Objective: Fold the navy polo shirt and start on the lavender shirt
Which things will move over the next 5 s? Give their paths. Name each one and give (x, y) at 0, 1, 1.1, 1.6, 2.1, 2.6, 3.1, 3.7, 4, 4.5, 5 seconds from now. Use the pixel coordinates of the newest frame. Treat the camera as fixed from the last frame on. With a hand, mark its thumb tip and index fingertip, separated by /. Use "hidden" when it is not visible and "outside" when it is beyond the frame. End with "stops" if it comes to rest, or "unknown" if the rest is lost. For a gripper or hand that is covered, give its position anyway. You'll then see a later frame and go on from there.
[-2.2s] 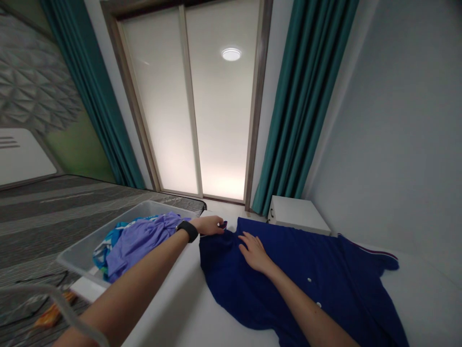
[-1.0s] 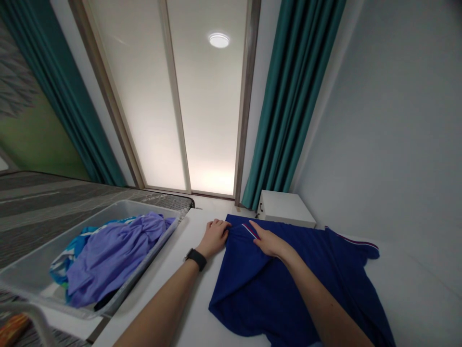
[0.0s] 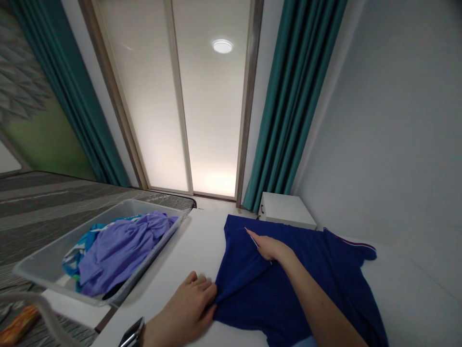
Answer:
left hand: (212, 307)/(212, 308) (223, 247)/(229, 241) (223, 236)/(229, 232) (228, 229)/(230, 229) (234, 280)/(239, 252) (227, 311)/(235, 263) unknown
right hand: (259, 249)/(248, 229) (234, 247)/(231, 234) unknown

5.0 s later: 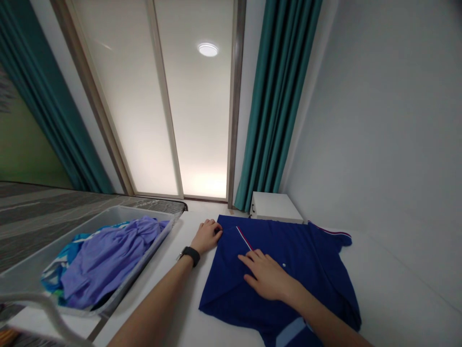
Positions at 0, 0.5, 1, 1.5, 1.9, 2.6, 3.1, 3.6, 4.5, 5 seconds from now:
navy polo shirt: (284, 265) (284, 265) (284, 264) (284, 264) (285, 265) (285, 265) (285, 263) (278, 264) (269, 264) (258, 260)
left hand: (222, 231)/(222, 232) (221, 232)/(222, 232) (222, 233)/(222, 231) (222, 233)/(222, 231) (214, 228)/(218, 220) (221, 238)/(223, 229) (218, 231)/(220, 226) (209, 229)/(211, 226) (239, 299)/(247, 268) (217, 294)/(227, 265)
right hand: (244, 271)/(237, 255) (236, 227)/(235, 226) (238, 226)/(235, 220) (231, 259)/(230, 240) (238, 259)/(237, 240) (239, 264)/(238, 243) (239, 261)/(238, 242) (258, 257)/(257, 240) (259, 268)/(256, 249) (238, 273)/(237, 251)

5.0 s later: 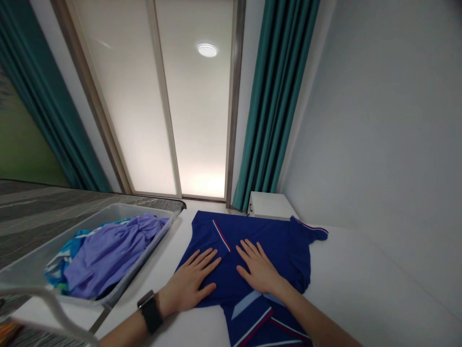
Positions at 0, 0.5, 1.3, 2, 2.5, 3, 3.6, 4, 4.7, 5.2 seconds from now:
left hand: (215, 286)/(224, 259) (211, 288)/(221, 258) (220, 300)/(229, 263) (245, 320)/(258, 285) (268, 242)/(270, 243) (271, 246)/(272, 249) (270, 245)/(271, 249) (270, 244)/(272, 248) (271, 244)/(273, 249) (275, 248)/(276, 252)
right hand: (235, 266)/(234, 246) (240, 273)/(238, 252) (246, 294)/(242, 264) (267, 268)/(258, 257) (285, 253)/(277, 250) (282, 257)/(275, 253) (285, 233)/(283, 231) (315, 265)/(312, 249) (296, 254)/(296, 252) (322, 278)/(328, 291)

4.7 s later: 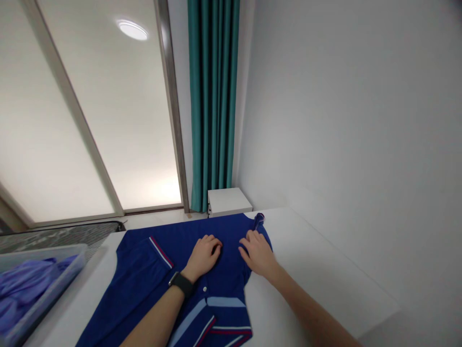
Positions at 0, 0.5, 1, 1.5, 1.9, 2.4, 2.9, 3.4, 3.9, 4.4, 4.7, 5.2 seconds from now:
left hand: (219, 246)/(221, 249) (222, 249)/(224, 252) (250, 336)/(244, 326) outside (243, 258)/(244, 258) (244, 252)/(244, 255) (243, 253)/(243, 256) (263, 282)/(270, 264) (265, 290)/(272, 269) (253, 242)/(256, 231) (253, 247)/(255, 235) (254, 253)/(255, 239)
right hand: (241, 248)/(241, 245) (262, 262)/(267, 271) (254, 265)/(246, 254) (255, 264)/(246, 253) (257, 267)/(247, 252) (260, 257)/(251, 247) (285, 240)/(281, 232) (273, 239)/(269, 230) (271, 233)/(268, 224) (271, 235)/(268, 225) (271, 233)/(268, 225) (260, 246)/(259, 233)

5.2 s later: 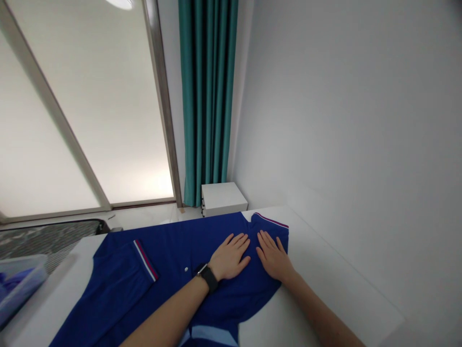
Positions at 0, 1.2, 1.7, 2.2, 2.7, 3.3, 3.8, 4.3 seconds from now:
right hand: (258, 249)/(256, 235) (261, 222)/(257, 217) (259, 219)/(256, 219) (263, 217)/(261, 219) (263, 218)/(259, 217) (268, 222)/(262, 219) (267, 217)/(264, 218) (269, 227)/(273, 233)

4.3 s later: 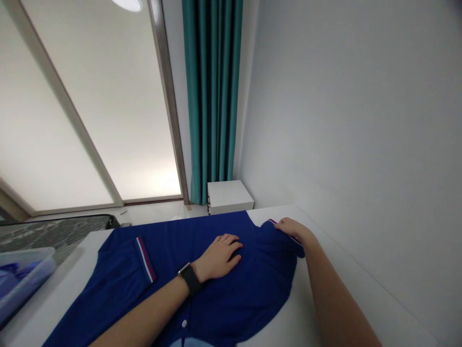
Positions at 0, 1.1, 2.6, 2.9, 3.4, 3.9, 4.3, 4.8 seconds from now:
left hand: (240, 256)/(245, 248) (229, 245)/(238, 230) (232, 250)/(235, 238) (234, 252)/(238, 238) (237, 286)/(245, 267) (226, 270)/(230, 272) (223, 280)/(230, 276) (224, 282)/(233, 273)
right hand: (274, 227)/(279, 234) (253, 235)/(244, 234) (238, 251)/(236, 235) (254, 240)/(251, 229) (261, 241)/(256, 231) (262, 257)/(257, 241) (260, 258)/(252, 243) (231, 224)/(231, 223)

